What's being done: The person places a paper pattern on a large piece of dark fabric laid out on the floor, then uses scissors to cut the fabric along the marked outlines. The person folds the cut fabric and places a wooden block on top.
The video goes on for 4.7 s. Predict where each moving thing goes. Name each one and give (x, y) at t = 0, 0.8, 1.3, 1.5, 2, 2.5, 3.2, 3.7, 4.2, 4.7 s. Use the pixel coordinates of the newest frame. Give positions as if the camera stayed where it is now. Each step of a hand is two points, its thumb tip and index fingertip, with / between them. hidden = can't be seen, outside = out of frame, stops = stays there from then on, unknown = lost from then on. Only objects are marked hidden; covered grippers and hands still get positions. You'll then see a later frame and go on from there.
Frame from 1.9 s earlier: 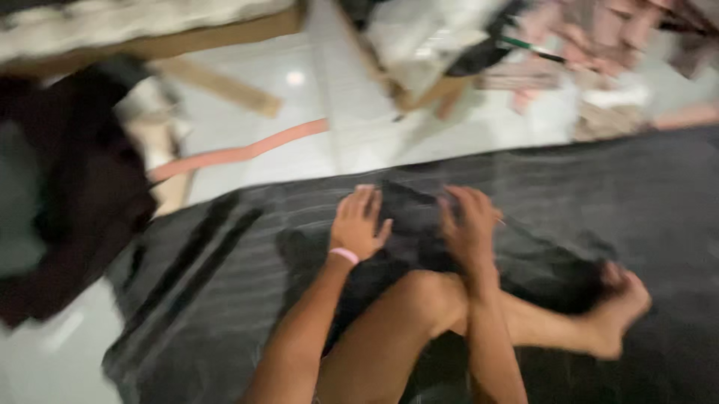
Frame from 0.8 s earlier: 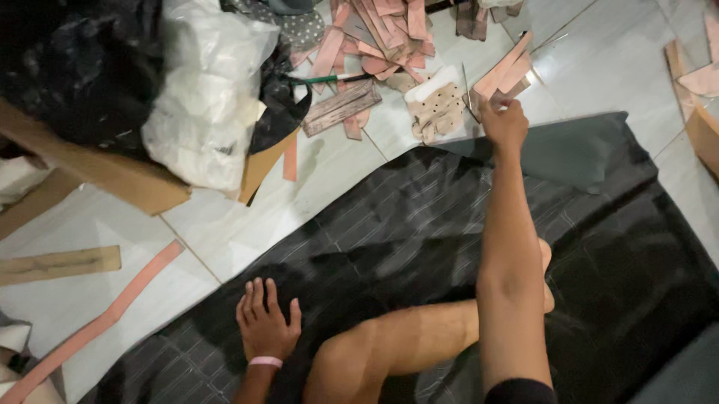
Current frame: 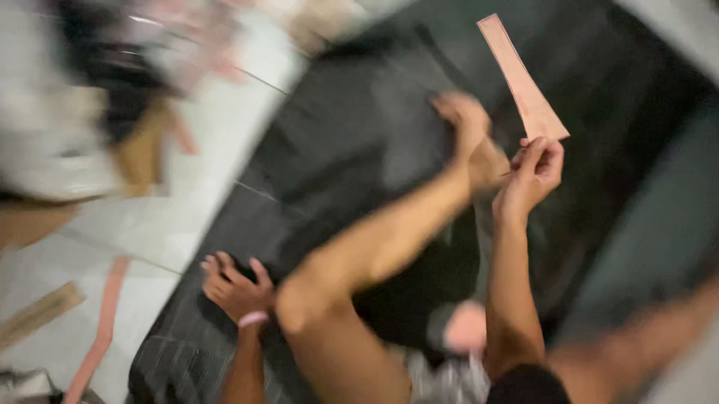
long tapered pink paper pattern: (525, 85) (518, 270) (514, 265) (513, 263) (514, 263) (515, 262) (513, 262) (503, 270) stops
thin marking pen: (508, 174) (529, 265) (538, 305) (539, 301) (540, 300) (539, 299) (533, 297) (527, 308) stops
left hand: (251, 260)/(218, 253) (223, 247)/(186, 245) (217, 259)/(177, 257) (230, 250)/(189, 248) (238, 246)/(194, 245) (228, 245)/(188, 242) (227, 224)/(211, 224) (442, 305)/(449, 301) (456, 300)/(460, 287) (452, 303)/(455, 286)
right hand: (544, 135)/(531, 144) (539, 287)/(527, 298) (534, 283)/(522, 292) (533, 282)/(524, 293) (535, 281)/(524, 292) (536, 279)/(524, 291) (530, 281)/(518, 290) (522, 292)/(508, 298) stops

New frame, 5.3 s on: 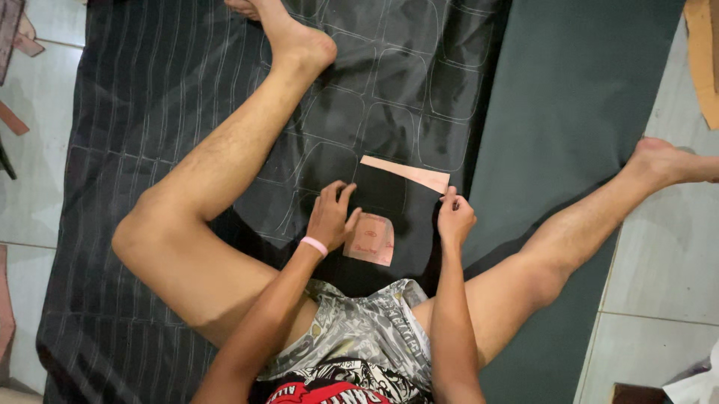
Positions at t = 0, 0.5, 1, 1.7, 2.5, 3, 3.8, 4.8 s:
long tapered pink paper pattern: (410, 172) (409, 173) (373, 168) (328, 205) stops
rounded square pink paper pattern: (371, 239) (371, 239) (371, 239) (373, 241) (405, 205) (426, 189) (431, 198) (425, 197)
thin marking pen: (455, 204) (460, 207) (420, 213) (425, 197) (461, 224) hidden hidden hidden
left hand: (358, 210)/(352, 183) (367, 198)/(356, 164) (372, 231)/(385, 200) (349, 262)/(387, 229) (388, 183)/(383, 180) (393, 218)/(397, 192) (398, 224)/(404, 200) (396, 224)/(401, 198)
right hand: (451, 186)/(445, 199) (445, 192)/(457, 193) (407, 206)/(408, 192) (414, 191)/(421, 182) (453, 212)/(452, 209) (430, 223)/(459, 208) (433, 226)/(454, 207) (429, 224)/(449, 205)

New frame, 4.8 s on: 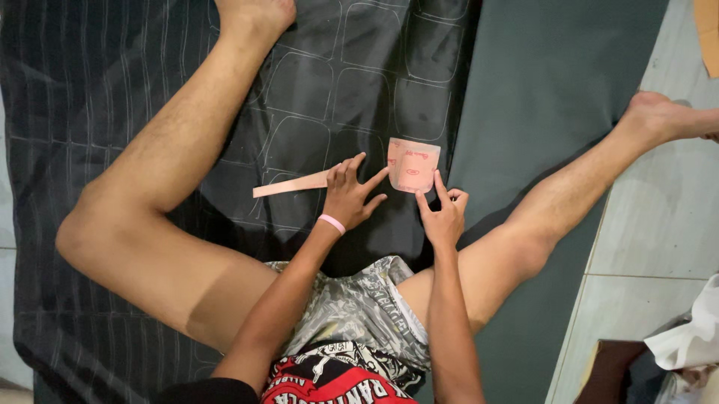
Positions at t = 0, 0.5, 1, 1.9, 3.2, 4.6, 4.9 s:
rounded square pink paper pattern: (412, 166) (412, 166) (414, 161) (406, 164) (418, 168) (360, 206) (358, 206)
thin marking pen: hidden hidden (472, 193) hidden (428, 198) hidden hidden
left hand: (383, 196)/(386, 169) (382, 196)/(386, 170) (426, 179)/(420, 164) (400, 179)/(412, 158) (412, 171)/(419, 171) (247, 341)/(227, 326) (243, 340)/(225, 326)
right hand: (417, 194)/(438, 173) (417, 194)/(437, 171) (462, 181)/(474, 175) (409, 154)/(402, 137) (441, 203)/(429, 196) (373, 231)/(391, 202) (369, 230)/(386, 209)

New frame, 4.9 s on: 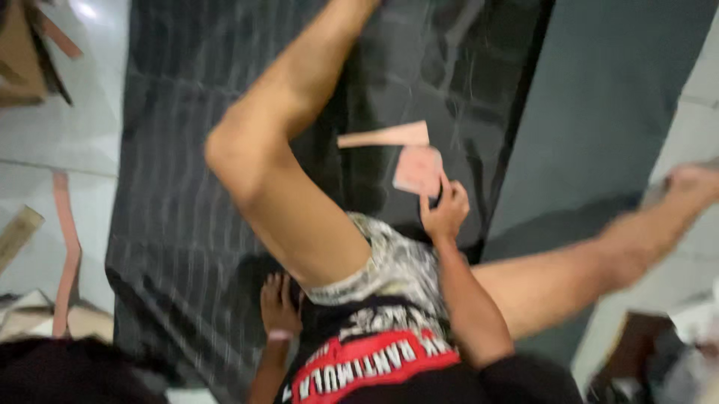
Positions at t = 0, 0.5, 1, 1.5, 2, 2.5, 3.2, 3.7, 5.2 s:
long tapered pink paper pattern: (389, 136) (389, 136) (389, 136) (360, 98) (356, 110) stops
rounded square pink paper pattern: (418, 171) (408, 168) (409, 167) (410, 167) (412, 166) (409, 163) (413, 167) (415, 172) (458, 180)
thin marking pen: hidden hidden hidden hidden hidden (400, 180) (443, 179) (404, 195) hidden
left hand: (299, 292)/(284, 276) (282, 288)/(275, 273) (372, 157)/(375, 138) (358, 129)/(349, 103) (419, 180)/(420, 162) (408, 193)/(421, 173) (421, 179)/(424, 166) (416, 165)/(424, 159) (423, 197)/(436, 175)
right hand: (423, 195)/(443, 176) (411, 190)/(435, 171) (411, 189)/(436, 171) (413, 192)/(435, 173) (444, 178)/(458, 169) (408, 181)/(404, 175) (452, 189)/(448, 181) (412, 200)/(408, 194) (459, 207)/(480, 194)

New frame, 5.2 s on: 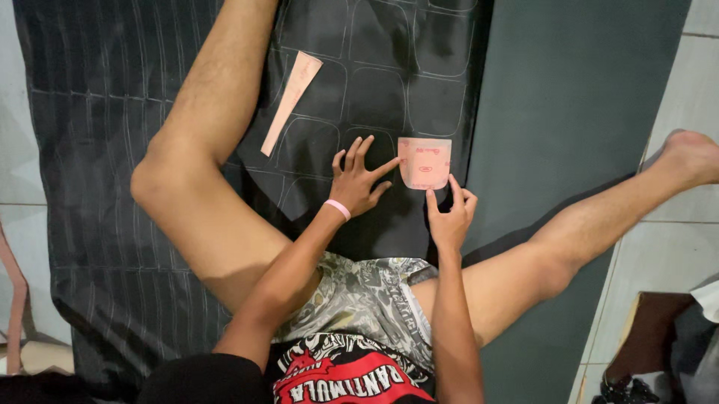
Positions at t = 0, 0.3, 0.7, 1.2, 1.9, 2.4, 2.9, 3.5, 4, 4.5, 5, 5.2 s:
rounded square pink paper pattern: (425, 163) (426, 163) (425, 162) (429, 162) (427, 161) (423, 160) (431, 164) (432, 164) (370, 215) (369, 212) stops
thin marking pen: hidden hidden hidden hidden (414, 181) (436, 138) (458, 166) (455, 191) hidden hidden hidden hidden
left hand: (388, 186)/(397, 160) (387, 183)/(398, 158) (386, 184)/(399, 160) (410, 175)/(409, 157) (415, 178)/(441, 149) (437, 177)/(439, 153) (421, 166)/(426, 157) (424, 162)/(422, 157) (371, 248)/(353, 237) (334, 227)/(329, 199) (336, 245)/(341, 212) (336, 244)/(341, 212)
right hand: (430, 193)/(453, 176) (428, 191)/(450, 175) (430, 191)/(451, 176) (432, 192)/(453, 178) (425, 181)/(420, 174) (449, 143)/(440, 132) (467, 179)/(461, 169) (468, 196)/(461, 190) (400, 219)/(408, 203) (378, 238)/(397, 204) stops

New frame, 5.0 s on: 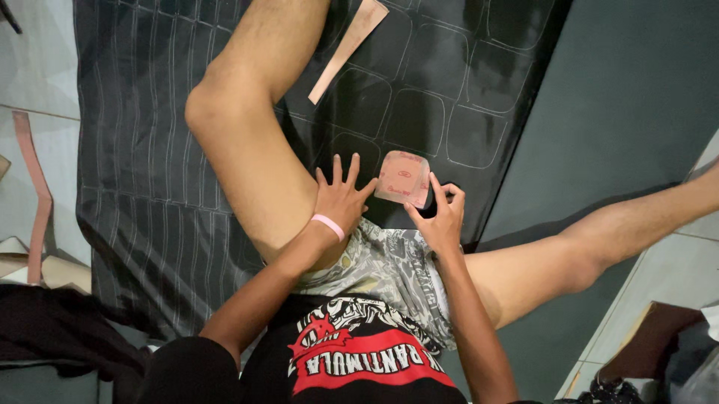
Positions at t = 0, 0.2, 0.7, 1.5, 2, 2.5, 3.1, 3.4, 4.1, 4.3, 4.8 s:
rounded square pink paper pattern: (402, 178) (403, 178) (403, 177) (400, 174) (396, 174) (406, 176) (406, 181) (396, 177) (448, 208) (450, 208) (456, 194)
thin marking pen: hidden hidden hidden hidden hidden (434, 193) (412, 206) (453, 199) hidden hidden hidden
left hand: (364, 210)/(375, 178) (364, 209)/(375, 178) (364, 208)/(375, 177) (394, 185)/(410, 166) (396, 196)/(414, 178) (411, 194)/(415, 184) (404, 185)/(420, 181) (409, 164)/(427, 158) (404, 218)/(417, 191) (411, 223)/(425, 194) (414, 213)/(431, 187)
right hand: (407, 206)/(433, 174) (406, 206)/(433, 174) (406, 205)/(432, 174) (413, 191)/(411, 178) (401, 177)/(401, 162) (443, 213)/(438, 196) (429, 216)/(420, 204) (474, 210)/(464, 206) (449, 223)/(495, 196) (442, 236)/(484, 206) (449, 219)/(484, 194)

